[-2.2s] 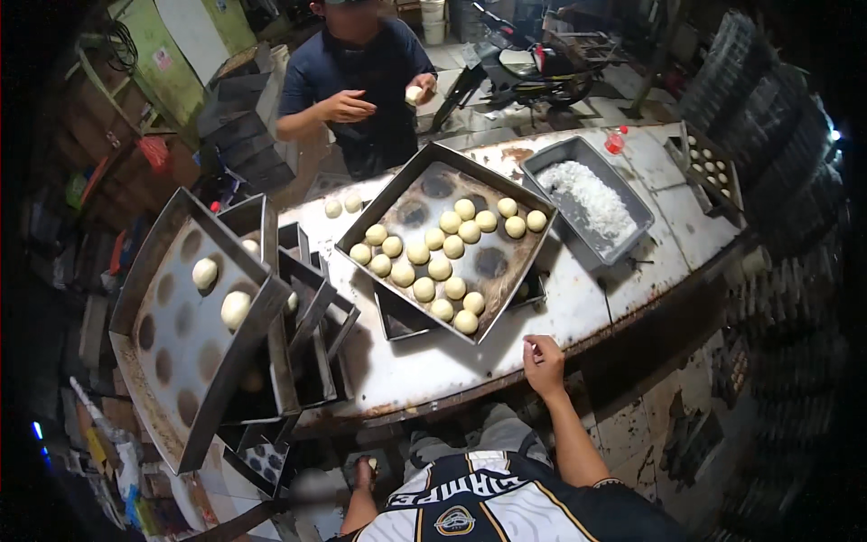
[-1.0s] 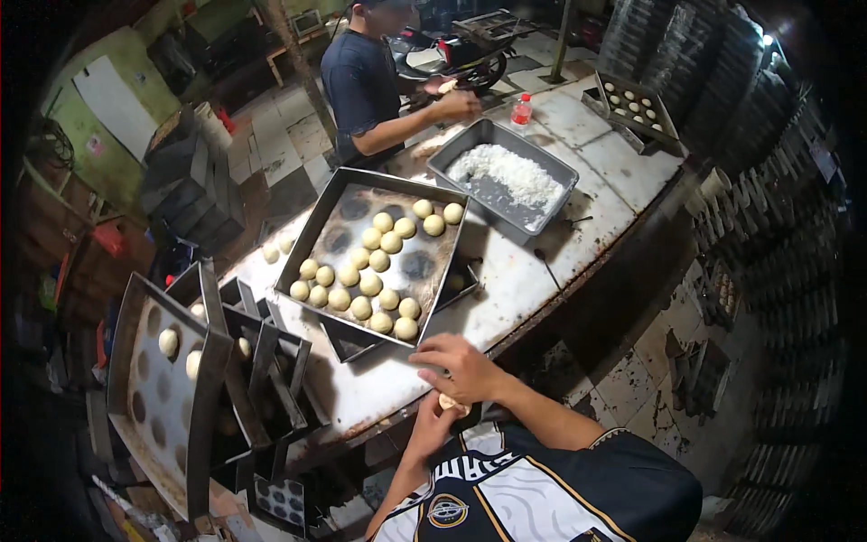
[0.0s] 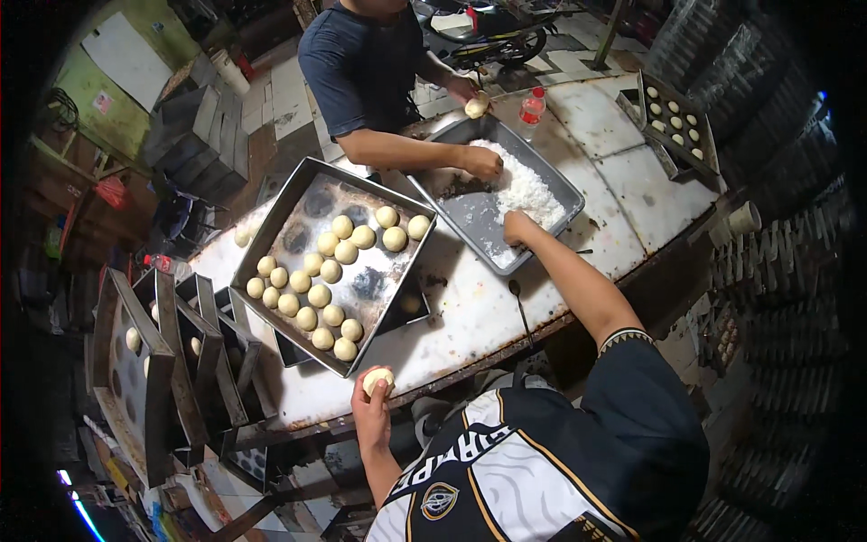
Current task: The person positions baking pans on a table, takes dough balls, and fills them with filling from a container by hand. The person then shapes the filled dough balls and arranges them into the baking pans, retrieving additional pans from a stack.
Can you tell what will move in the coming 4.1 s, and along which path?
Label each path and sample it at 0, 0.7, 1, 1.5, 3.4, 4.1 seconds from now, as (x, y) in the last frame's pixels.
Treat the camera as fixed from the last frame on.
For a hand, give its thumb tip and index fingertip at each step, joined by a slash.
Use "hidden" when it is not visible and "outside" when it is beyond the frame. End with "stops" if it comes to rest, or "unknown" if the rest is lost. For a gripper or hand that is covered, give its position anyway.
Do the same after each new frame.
dough ball: (378, 382) (364, 395) (354, 395) (410, 294) (421, 356) (465, 338)
left hand: (382, 379)/(379, 369) (362, 392)/(353, 380) (359, 389)/(350, 378) (425, 290)/(417, 282) (395, 360)/(401, 340) (349, 335)/(346, 330)
right hand: (512, 234)/(514, 231) (493, 232)/(490, 232) (499, 236)/(492, 236) (479, 212)/(480, 200) (432, 358)/(434, 340) (465, 332)/(466, 326)

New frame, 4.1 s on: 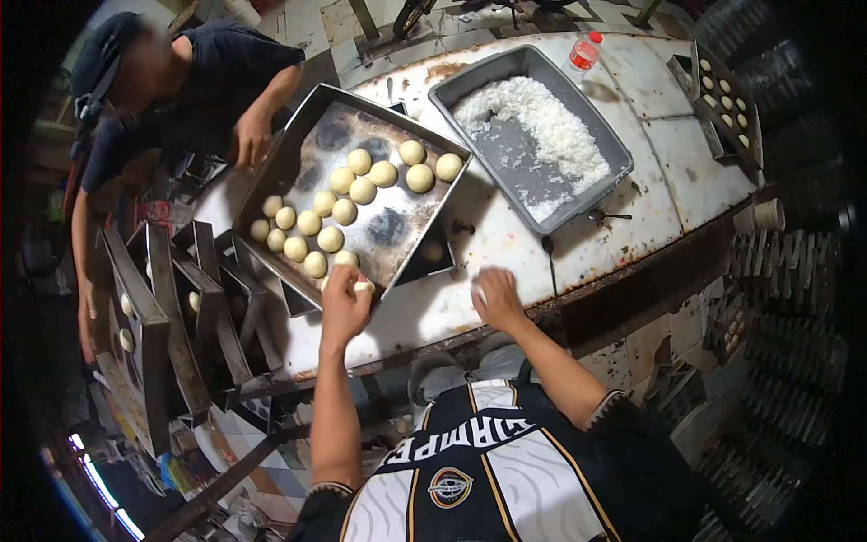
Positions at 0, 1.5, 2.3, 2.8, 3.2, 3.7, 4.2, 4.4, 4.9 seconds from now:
dough ball: (488, 291) (147, 379) stops
dough ball: (363, 287) (329, 408) (434, 306) (409, 324) (381, 389) (384, 404) (341, 314) (428, 250) (325, 343)
left hand: (362, 286)/(359, 280) (318, 406)/(329, 400) (447, 304)/(450, 294) (419, 319)/(414, 303) (388, 387)/(384, 383) (382, 401)/(376, 396) (354, 312)/(339, 297) (437, 252)/(430, 236) (328, 349)/(333, 318)
right hand: (489, 286)/(490, 279) (132, 401)/(122, 375) (533, 166)/(534, 164) (541, 162)/(542, 166) (544, 159)/(543, 159) (540, 167)/(527, 165) (532, 135)/(531, 124) (456, 193)/(458, 177) (342, 363)/(315, 356)

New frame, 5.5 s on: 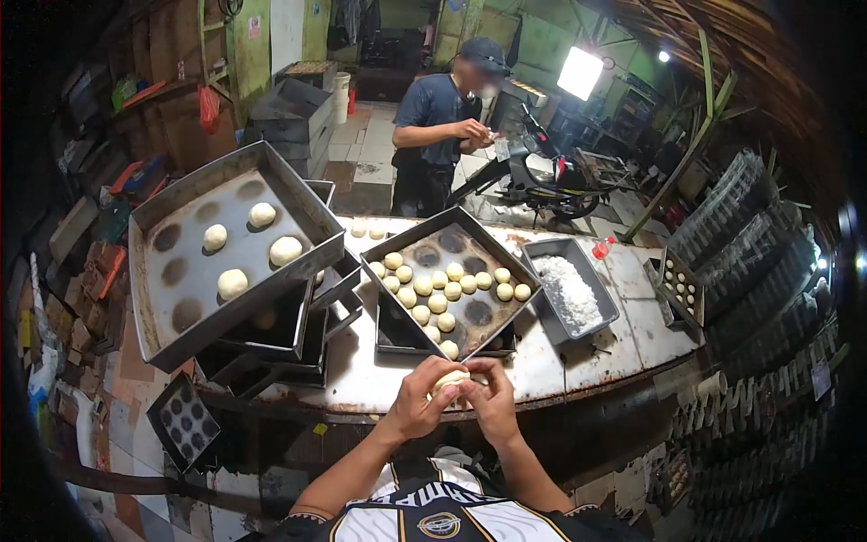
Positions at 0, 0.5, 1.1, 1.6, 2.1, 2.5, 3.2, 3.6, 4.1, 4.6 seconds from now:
dough ball: (451, 385) (473, 364) (527, 369) (527, 400) (507, 364) (475, 307) (184, 315) stops
dough ball: (446, 321) (446, 321) (446, 321) (431, 327) (431, 360) (361, 432) (362, 431) (405, 392) (502, 341) (466, 368)
left hand: (456, 386)/(461, 369) (475, 364)/(476, 344) (511, 357)/(511, 354) (438, 328)/(421, 322) (435, 370)/(427, 356) (372, 442)/(363, 420) (376, 435)/(368, 421) (418, 396)/(420, 389) (512, 344)/(503, 331) (469, 362)/(463, 358)
right hand: (464, 382)/(470, 366) (478, 388)/(490, 363) (528, 377)/(531, 367) (515, 397)/(516, 397) (525, 387)/(527, 383) (467, 311)/(468, 299) (220, 302)/(186, 300) (402, 350)/(397, 346) (547, 297)/(547, 292) (544, 291)/(540, 291)

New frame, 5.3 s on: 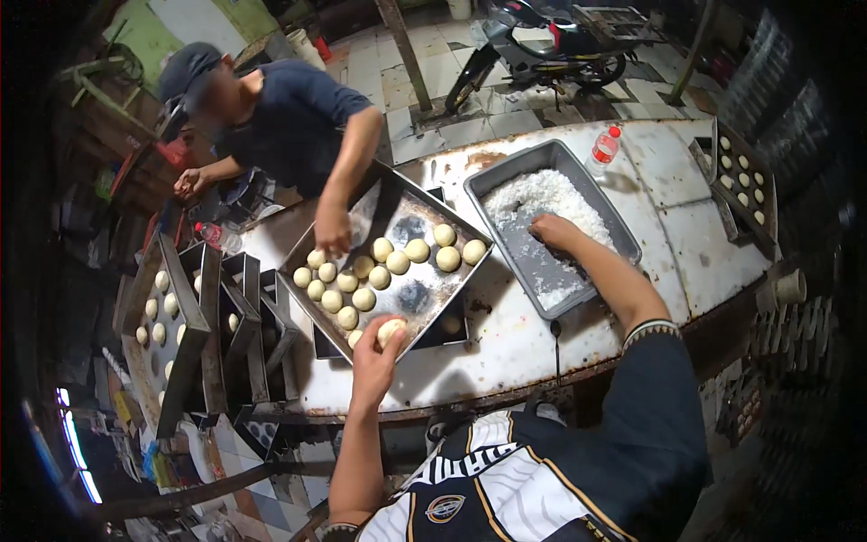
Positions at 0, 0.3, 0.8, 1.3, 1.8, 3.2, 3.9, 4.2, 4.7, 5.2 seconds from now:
dough ball: (392, 333) (427, 309) (362, 349) (263, 437) (261, 461) hidden (474, 359) (120, 391) (155, 367) (152, 369)
dough ball: (378, 354) (378, 354) (378, 354) (378, 354) hidden (392, 349) (328, 432) (294, 445) (291, 485) (305, 443)
left hand: (399, 331)/(394, 320) (444, 307)/(436, 292) (348, 341)/(365, 332) (267, 444)/(278, 418) (275, 461)/(264, 442) (393, 351)/(388, 341) (330, 438)/(319, 426) (292, 452)/(286, 442) (285, 487)/(282, 483) (298, 441)/(300, 435)
right hand: (536, 235)/(537, 234) (527, 215)/(527, 205) (361, 342)/(348, 332) (279, 450)/(264, 430) (286, 477)/(263, 467) (508, 350)/(511, 342) (473, 344)/(470, 345) (129, 377)/(122, 377) (159, 346)/(155, 356) (154, 345)/(143, 349)

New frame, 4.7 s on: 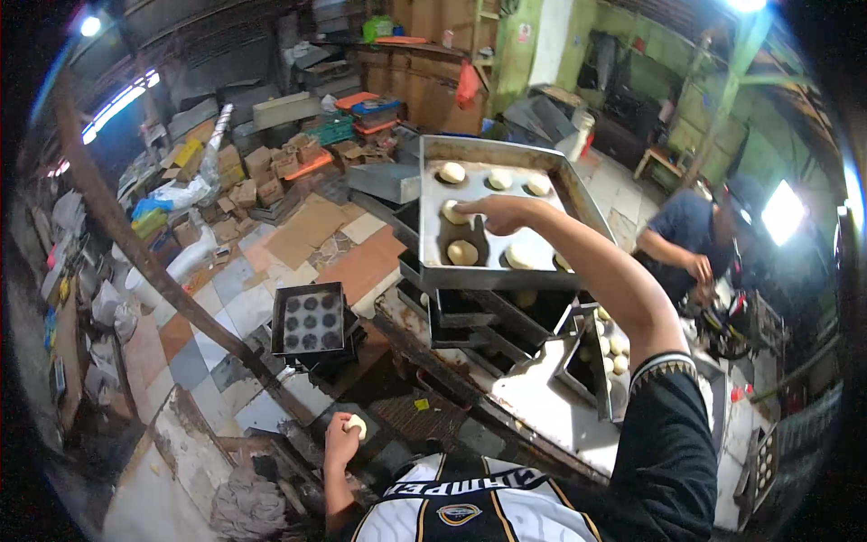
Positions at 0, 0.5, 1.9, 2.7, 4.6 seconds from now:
dough ball: (354, 427) (397, 402) (416, 515) (371, 483) hidden
left hand: (357, 425)/(352, 417) (398, 397)/(403, 394) (415, 498)/(418, 503) (372, 473)/(375, 475) (308, 436)/(311, 441)
right hand: (497, 213)/(455, 203) (688, 279)/(679, 267) (707, 383)/(707, 382) (558, 218)/(553, 211) (350, 364)/(357, 347)

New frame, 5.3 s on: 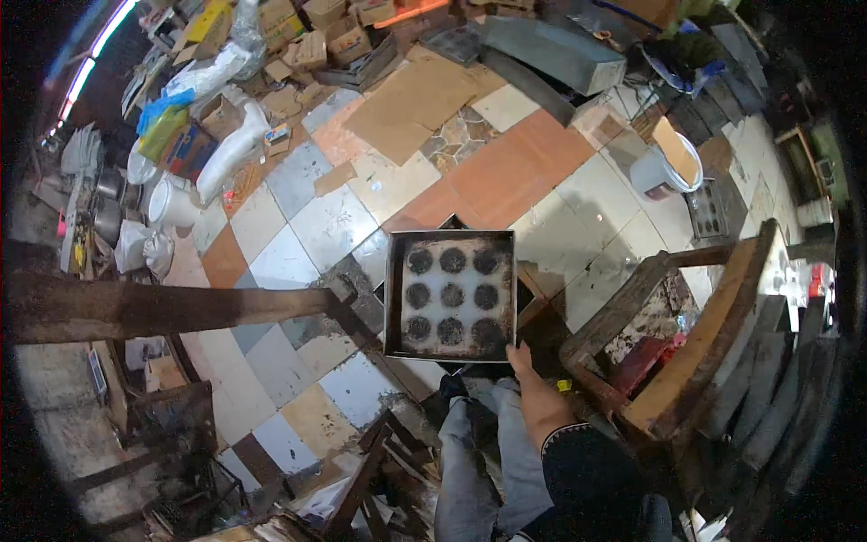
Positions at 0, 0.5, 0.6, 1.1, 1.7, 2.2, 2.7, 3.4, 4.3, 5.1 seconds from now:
dough ball: hidden hidden hidden hidden hidden outside (713, 531) (721, 536) (725, 540) hidden
square metal baking pan: (451, 295) (474, 279) (535, 268) hidden hidden hidden hidden hidden hidden hidden
left hand: (436, 447)/(439, 450) (425, 454)/(427, 456) (414, 446)/(415, 450) (418, 424)/(421, 426) (502, 481)/(494, 484) outside (713, 534)/(716, 526) (724, 535)/(726, 527) (730, 539)/(731, 530) unknown
right hand: (509, 345)/(515, 343) (575, 422)/(576, 393) (625, 491)/(634, 439) unknown

